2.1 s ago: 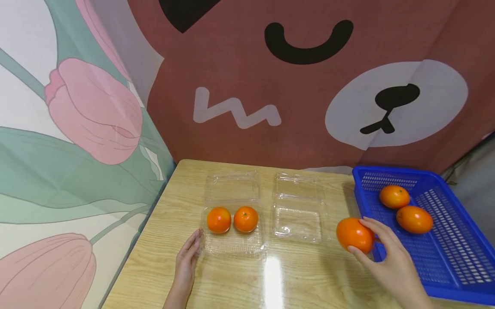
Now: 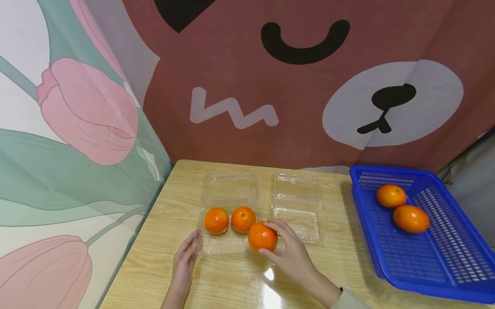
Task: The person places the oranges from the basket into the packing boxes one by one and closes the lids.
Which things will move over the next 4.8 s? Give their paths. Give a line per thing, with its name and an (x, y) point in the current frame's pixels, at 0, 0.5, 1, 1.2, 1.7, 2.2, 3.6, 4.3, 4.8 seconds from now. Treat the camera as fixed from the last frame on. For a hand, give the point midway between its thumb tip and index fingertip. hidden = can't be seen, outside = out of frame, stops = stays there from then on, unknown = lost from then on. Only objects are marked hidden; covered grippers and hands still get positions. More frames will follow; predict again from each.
orange: (263, 238) (250, 237) (246, 237) (246, 237) (243, 238) (240, 238) (228, 241) stops
right hand: (263, 238) (249, 237) (244, 238) (244, 237) unknown

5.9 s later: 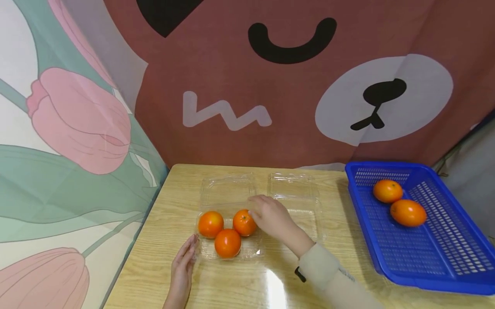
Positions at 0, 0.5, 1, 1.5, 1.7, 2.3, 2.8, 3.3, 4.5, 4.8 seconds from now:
left hand: (195, 240) (195, 240) (195, 240) (195, 240) (195, 240) (195, 240) (195, 239) (195, 241) (196, 253) (198, 256)
right hand: (250, 206) (253, 187) (256, 186) (255, 186) (257, 183) (259, 183) (257, 204) (258, 235) (266, 251) (264, 253)

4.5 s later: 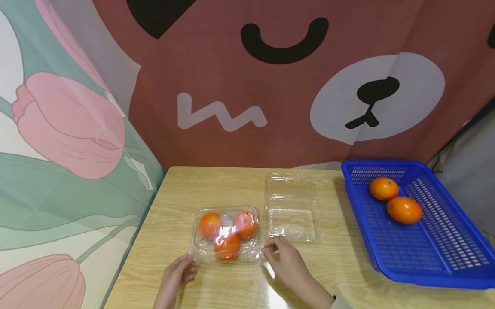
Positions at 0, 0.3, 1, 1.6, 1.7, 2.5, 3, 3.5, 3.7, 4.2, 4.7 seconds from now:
clear plastic clamshell box: (227, 234) (227, 234) (227, 235) (225, 234) (224, 232) (218, 227) stops
left hand: (194, 256) (196, 259) (196, 263) (194, 260) (193, 258) (199, 257) (244, 264) (266, 251) (271, 246) (269, 235) (271, 228)
right hand: (264, 251) (263, 254) (258, 260) (257, 257) (255, 255) (253, 246) (281, 254) (311, 258) (316, 259) (324, 263) (330, 252)

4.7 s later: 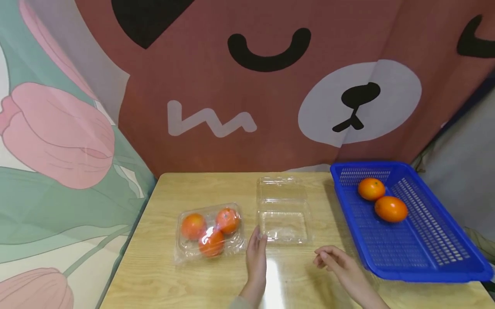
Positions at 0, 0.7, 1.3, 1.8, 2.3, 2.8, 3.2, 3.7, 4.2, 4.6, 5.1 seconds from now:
orange: (391, 209) (391, 209) (391, 209) (391, 209) (391, 209) (387, 210) (386, 211) (390, 210) (386, 207) (377, 204) (351, 207)
right hand: (321, 253) (350, 232) (372, 211) (385, 202) (390, 197) (389, 199) (387, 200) (390, 199) (386, 196) (378, 194) (349, 198)

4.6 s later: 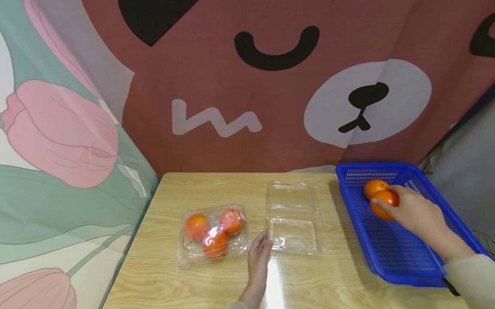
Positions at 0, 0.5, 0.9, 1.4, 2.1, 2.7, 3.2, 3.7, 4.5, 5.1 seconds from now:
orange: (385, 205) (359, 209) (333, 210) (310, 216) (303, 228) (302, 232) (303, 231) stops
right hand: (385, 196) (356, 200) (331, 201) (309, 210) (300, 222) (299, 227) (300, 227) (303, 222) (316, 199) (344, 183)

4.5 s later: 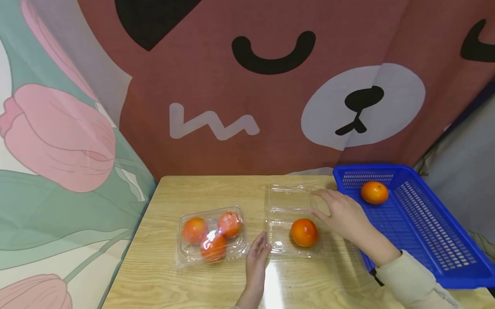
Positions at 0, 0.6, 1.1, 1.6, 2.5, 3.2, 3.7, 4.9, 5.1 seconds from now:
orange: (374, 193) (374, 193) (374, 193) (374, 193) (374, 193) (373, 194) (378, 195) (361, 197) (352, 201)
right hand: (314, 202) (341, 185) (361, 181) (379, 179) (386, 189) (385, 192) (390, 192) (370, 194) (361, 198)

